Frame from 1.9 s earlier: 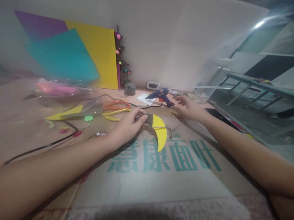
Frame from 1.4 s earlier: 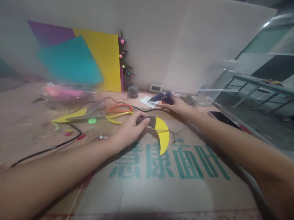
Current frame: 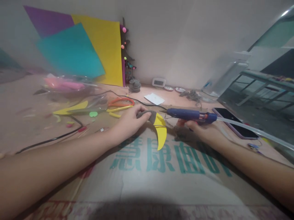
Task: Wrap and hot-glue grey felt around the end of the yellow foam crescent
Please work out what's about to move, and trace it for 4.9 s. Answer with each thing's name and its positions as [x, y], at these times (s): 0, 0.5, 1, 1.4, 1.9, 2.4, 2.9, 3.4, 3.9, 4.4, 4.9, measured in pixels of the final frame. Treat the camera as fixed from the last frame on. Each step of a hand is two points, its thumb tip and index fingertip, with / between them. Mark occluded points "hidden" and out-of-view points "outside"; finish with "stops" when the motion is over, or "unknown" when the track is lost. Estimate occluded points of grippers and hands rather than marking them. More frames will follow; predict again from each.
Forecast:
blue hot glue gun: [192, 116] [184, 129] [184, 129] [184, 129] [184, 129] [186, 127] [187, 126] [189, 125] [191, 124] stops
right hand: [183, 121]/[180, 124] [175, 132]/[179, 131] unknown

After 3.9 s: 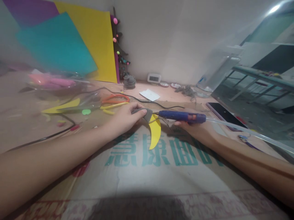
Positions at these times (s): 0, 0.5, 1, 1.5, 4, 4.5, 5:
blue hot glue gun: [183, 117] [184, 116] [184, 115] [193, 91] [159, 85] stops
right hand: [173, 120]/[178, 121] [175, 120]/[179, 121] [173, 119]/[180, 120] [186, 93]/[179, 105] [160, 94]/[159, 88] [166, 92]/[163, 89] [167, 99]/[165, 96]

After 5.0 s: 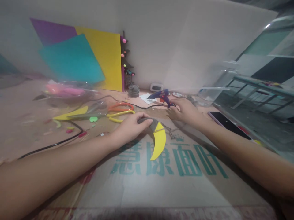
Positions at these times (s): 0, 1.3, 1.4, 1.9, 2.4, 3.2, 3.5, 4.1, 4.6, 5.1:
yellow foam crescent with grey wrapping: [159, 134] [158, 139] [158, 139] [158, 141] [159, 143] [167, 129] [169, 133] [169, 137] stops
left hand: [153, 120]/[151, 124] [155, 123]/[151, 127] [155, 123]/[152, 127] [156, 125]/[152, 129] [157, 127]/[153, 131] [155, 121]/[151, 121] [157, 126]/[152, 130] [157, 126]/[152, 133] [157, 129]/[152, 135] [158, 129]/[152, 135]

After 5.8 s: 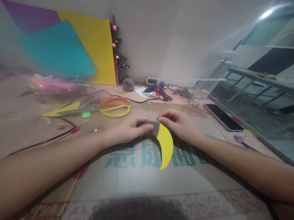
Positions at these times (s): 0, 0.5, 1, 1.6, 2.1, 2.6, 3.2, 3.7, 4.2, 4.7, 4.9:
yellow foam crescent with grey wrapping: [164, 137] [167, 137] [166, 137] [166, 139] [164, 132] [161, 126] [161, 129] [160, 125] [160, 124] [160, 124] [162, 123]
left hand: [154, 126]/[144, 133] [155, 127]/[146, 135] [154, 127]/[152, 132] [158, 130]/[150, 136] [155, 124]/[150, 130] [153, 120]/[150, 121] [154, 121]/[149, 124] [152, 118]/[148, 123] [151, 116]/[149, 121] [151, 115]/[147, 122] [152, 116]/[146, 123]
right hand: [158, 119]/[157, 121] [159, 117]/[159, 119] [158, 118]/[158, 120] [157, 119]/[156, 121] [160, 116]/[156, 116] [159, 119]/[162, 128] [157, 122]/[160, 130] [157, 120]/[164, 129] [157, 119]/[162, 128] [157, 119]/[164, 127] [159, 117]/[164, 126]

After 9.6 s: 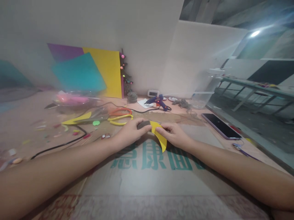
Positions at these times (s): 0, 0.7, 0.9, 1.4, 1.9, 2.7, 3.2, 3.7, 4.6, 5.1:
yellow foam crescent with grey wrapping: [158, 132] [159, 134] [160, 133] [159, 134] [161, 134] [160, 139] [161, 142] [160, 133] [160, 139] [159, 138]
left hand: [152, 126]/[148, 129] [149, 120]/[145, 131] [150, 122]/[144, 131] [151, 124]/[145, 130] [150, 123]/[145, 131] [151, 126]/[147, 132] [153, 129]/[150, 134] [150, 123]/[145, 129] [151, 127]/[148, 134] [152, 127]/[148, 132]
right hand: [156, 128]/[161, 136] [156, 126]/[160, 133] [157, 125]/[160, 132] [157, 127]/[159, 134] [158, 125]/[160, 132] [157, 128]/[155, 129] [156, 129]/[153, 130] [159, 125]/[161, 131] [156, 130]/[160, 136] [156, 130]/[159, 136]

